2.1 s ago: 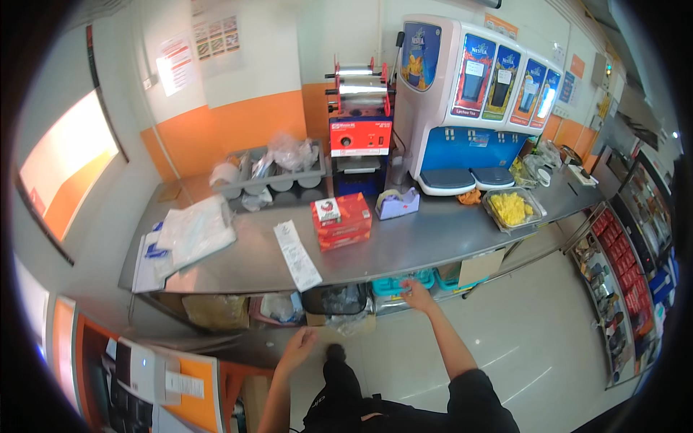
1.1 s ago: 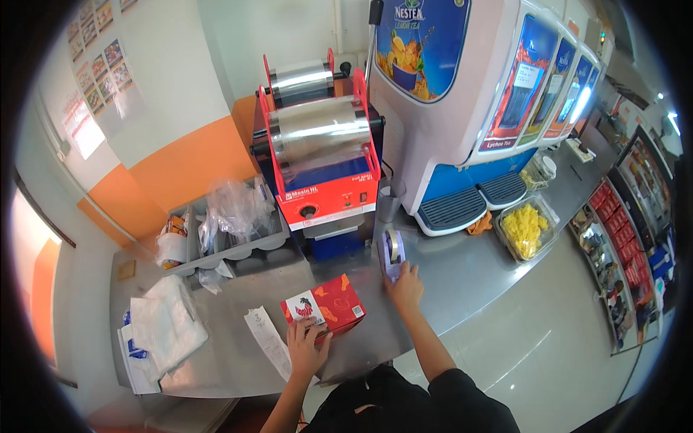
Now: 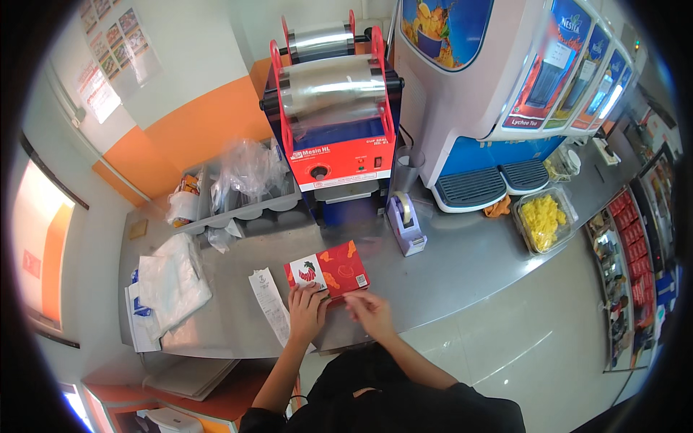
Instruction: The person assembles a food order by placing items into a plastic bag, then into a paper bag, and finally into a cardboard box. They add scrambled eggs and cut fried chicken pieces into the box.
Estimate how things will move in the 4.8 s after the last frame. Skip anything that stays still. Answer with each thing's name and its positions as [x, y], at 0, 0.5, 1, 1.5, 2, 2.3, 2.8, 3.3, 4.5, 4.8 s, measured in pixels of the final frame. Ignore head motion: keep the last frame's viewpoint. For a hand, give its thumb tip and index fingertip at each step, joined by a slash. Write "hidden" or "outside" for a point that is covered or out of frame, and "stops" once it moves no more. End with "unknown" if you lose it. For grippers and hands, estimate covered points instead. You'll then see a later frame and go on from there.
red food box: [327, 272] [324, 275] [275, 281] [225, 300] [244, 260] stops
red food box: [332, 280] [332, 280] [332, 280] [332, 280] [329, 277] [326, 276] [330, 282] [330, 282] [328, 281] [291, 257]
long paper receipt: [274, 309] [274, 309] [274, 309] [274, 309] [274, 309] [274, 309] [280, 309] [305, 288] [316, 269] [310, 241]
left hand: [327, 302]/[324, 294] [326, 305]/[325, 290] [278, 314]/[245, 271] [240, 319]/[201, 304] [330, 304]/[325, 287] [330, 304]/[331, 294] [273, 301]/[253, 302] [309, 281]/[310, 265] [175, 293]/[169, 287] [166, 284]/[158, 274]
right hand: [354, 295]/[349, 291] [368, 291]/[374, 267] [416, 238]/[415, 244] [413, 266]/[410, 268] [336, 301]/[335, 291] [338, 301]/[337, 288] [418, 238]/[428, 233] [423, 251]/[420, 254] [351, 270]/[344, 293] [259, 297]/[272, 282]

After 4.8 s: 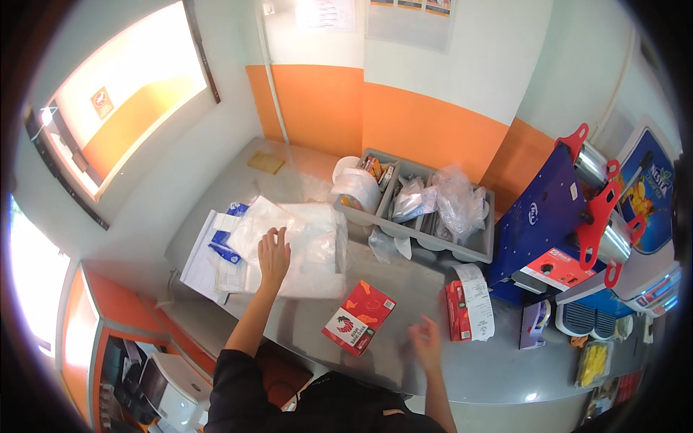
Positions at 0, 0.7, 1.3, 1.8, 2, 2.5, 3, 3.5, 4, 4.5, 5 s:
clear plastic carrier bag: [292, 249] [285, 273] [337, 330] [335, 331] [346, 349] [386, 350] [389, 353] [357, 359] [360, 356] [354, 348] [362, 343]
left hand: [285, 247]/[283, 232] [226, 224]/[232, 212] [292, 295]/[292, 290] [371, 357]/[366, 344] [369, 370]/[368, 366] [359, 351]/[370, 332] [340, 345]/[344, 350] [357, 364]/[362, 352] [345, 360]/[349, 346] [358, 350]/[367, 331] [359, 368]/[369, 344]
right hand: [412, 330]/[420, 318] [358, 319]/[359, 297] [388, 363]/[370, 356] [367, 354]/[368, 355] [366, 368]/[373, 372] [406, 352]/[399, 356] [353, 372]/[361, 362] [361, 364]/[366, 343] [374, 356]/[373, 339] [350, 360]/[343, 356] [407, 209]/[410, 210]

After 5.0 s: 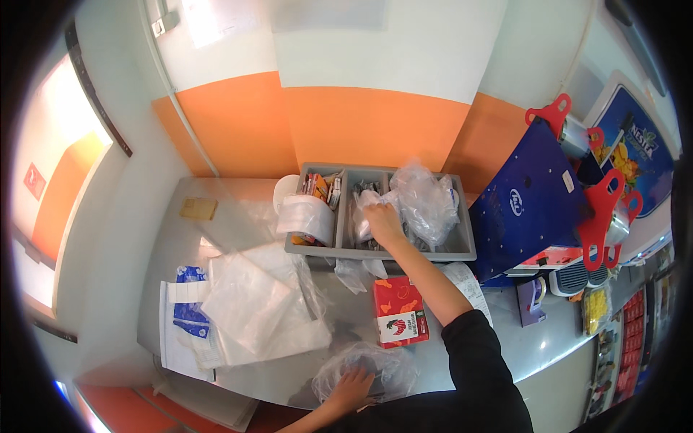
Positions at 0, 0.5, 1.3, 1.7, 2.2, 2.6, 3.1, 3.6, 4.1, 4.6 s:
red food box: [400, 311] [400, 311] [400, 311] [400, 311] [400, 311] [399, 308] [403, 314] [350, 395] [365, 384] [364, 355]
clear plastic carrier bag: [365, 375] [364, 380] [364, 380] [364, 380] [360, 382] [367, 381] [366, 381] [376, 369] [366, 364] [361, 353]
left hand: [372, 398]/[372, 373] [372, 324]/[375, 295] [382, 231]/[371, 225] [351, 226]/[348, 223] [329, 295]/[324, 270] [337, 399]/[338, 389] [325, 388]/[330, 376] [343, 398]/[342, 378] [332, 391]/[331, 370] [358, 387]/[324, 362]
right hand: [367, 222]/[371, 222] [373, 199]/[395, 210] [393, 208]/[393, 204] [429, 210]/[420, 206] [379, 400]/[360, 385] [408, 308]/[374, 316] [413, 336]/[399, 285] [359, 414]/[355, 370] [379, 397]/[360, 368] [393, 364]/[397, 335]

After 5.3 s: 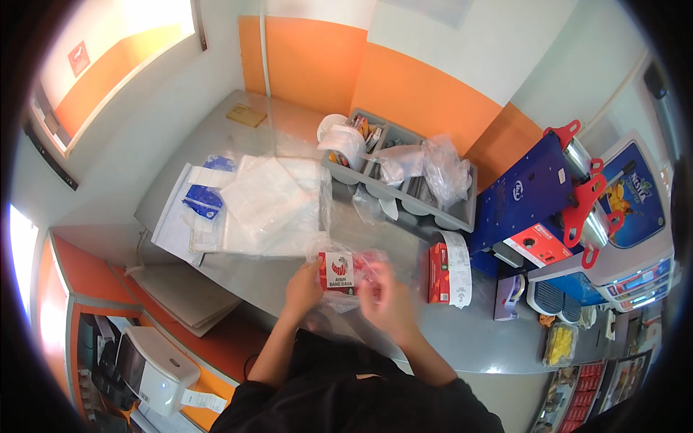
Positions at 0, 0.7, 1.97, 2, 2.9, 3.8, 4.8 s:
red food box: [351, 273] [342, 301] stops
red food box: [441, 273] [441, 273] [441, 273] [441, 273] [440, 275] [334, 303] [338, 306]
long paper receipt: [458, 268] [458, 268] [458, 268] [458, 268] [453, 259] [320, 286] [310, 329]
clear plastic carrier bag: [349, 281] [342, 280] [335, 286] [334, 287] [348, 279] [344, 313] [351, 297]
left hand: [313, 279]/[319, 256] [312, 257]/[323, 227] [315, 273]/[335, 246] [316, 277]/[337, 249] [320, 314]/[333, 297] [321, 336]/[316, 334] [304, 318]/[302, 297]
right hand: [365, 286]/[372, 267] [360, 279]/[336, 262] [333, 289]/[323, 274] [333, 289]/[324, 274] [432, 271]/[470, 252] [343, 329]/[352, 259] [339, 336]/[321, 296]

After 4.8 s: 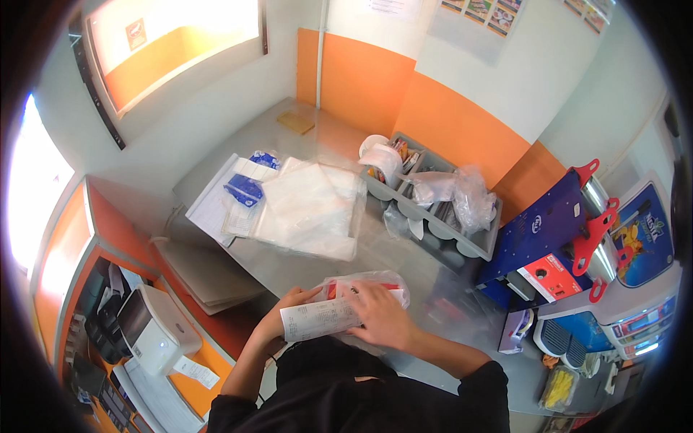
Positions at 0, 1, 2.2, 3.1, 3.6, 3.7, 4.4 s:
red food box: [353, 303] [355, 295] [355, 314] [369, 300] [360, 310] [359, 310] [366, 306]
long paper receipt: [323, 318] [371, 298] hidden [349, 303] [366, 298] [365, 298] [375, 297]
left hand: [318, 309]/[320, 291] [303, 305]/[305, 307] [335, 305]/[342, 275] [337, 333]/[346, 298] [334, 349]/[343, 316] stops
right hand: [347, 332]/[339, 290] [309, 340]/[314, 312] [339, 302]/[346, 290] [350, 337]/[346, 323] [341, 330]/[338, 323] [340, 329]/[338, 323] [331, 335]/[316, 313]

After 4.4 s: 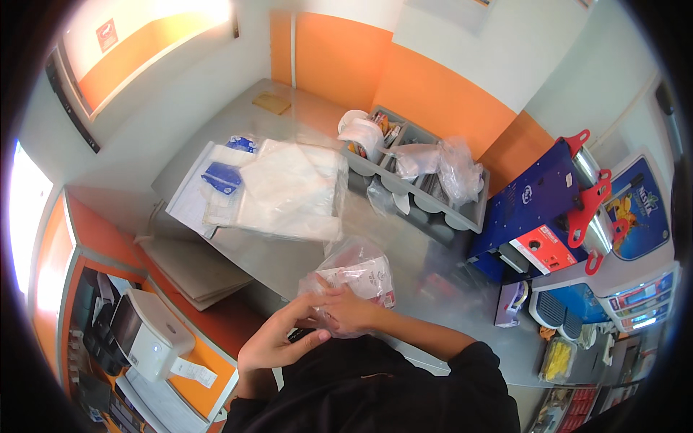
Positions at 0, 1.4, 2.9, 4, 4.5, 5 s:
red food box: [355, 289] [367, 293] [386, 308] [404, 286] stops
long paper receipt: [363, 279] [374, 281] [392, 286] [403, 272] stops
clear plastic carrier bag: [350, 284] [370, 284] [394, 314] [391, 292] stops
thin cable tie: hidden hidden hidden hidden [472, 211] [441, 291]
left hand: [327, 338]/[334, 300] [344, 283]/[344, 268] [411, 340]/[409, 328] [390, 303]/[405, 297] [379, 300]/[405, 287] [390, 284]/[396, 274]
right hand: [322, 321]/[305, 299] [410, 271]/[407, 262] [393, 261]/[377, 260] [452, 208]/[451, 209] [474, 218]/[476, 220] [445, 291]/[439, 292]

